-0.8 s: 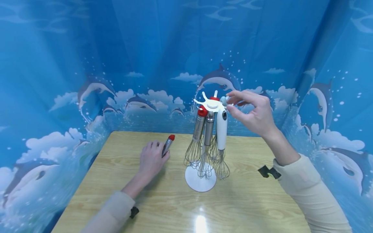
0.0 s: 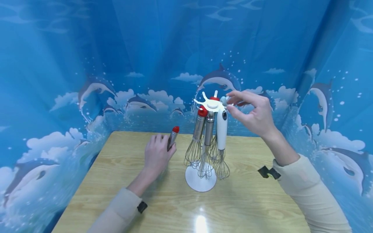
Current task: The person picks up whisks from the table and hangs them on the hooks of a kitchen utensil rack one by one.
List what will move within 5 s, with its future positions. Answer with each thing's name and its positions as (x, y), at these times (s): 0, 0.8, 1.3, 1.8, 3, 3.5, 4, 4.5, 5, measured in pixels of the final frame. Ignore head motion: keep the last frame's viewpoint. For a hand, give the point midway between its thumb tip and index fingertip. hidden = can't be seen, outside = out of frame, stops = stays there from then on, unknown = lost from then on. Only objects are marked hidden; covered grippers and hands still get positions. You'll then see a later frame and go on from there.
steel whisk with red cap: (170, 144) (175, 135) (175, 130) (177, 124) (181, 116) (183, 118) (185, 120) (187, 123) hidden
left hand: (171, 142) (176, 133) (176, 128) (178, 122) (182, 113) (184, 115) (186, 117) (189, 120) unknown

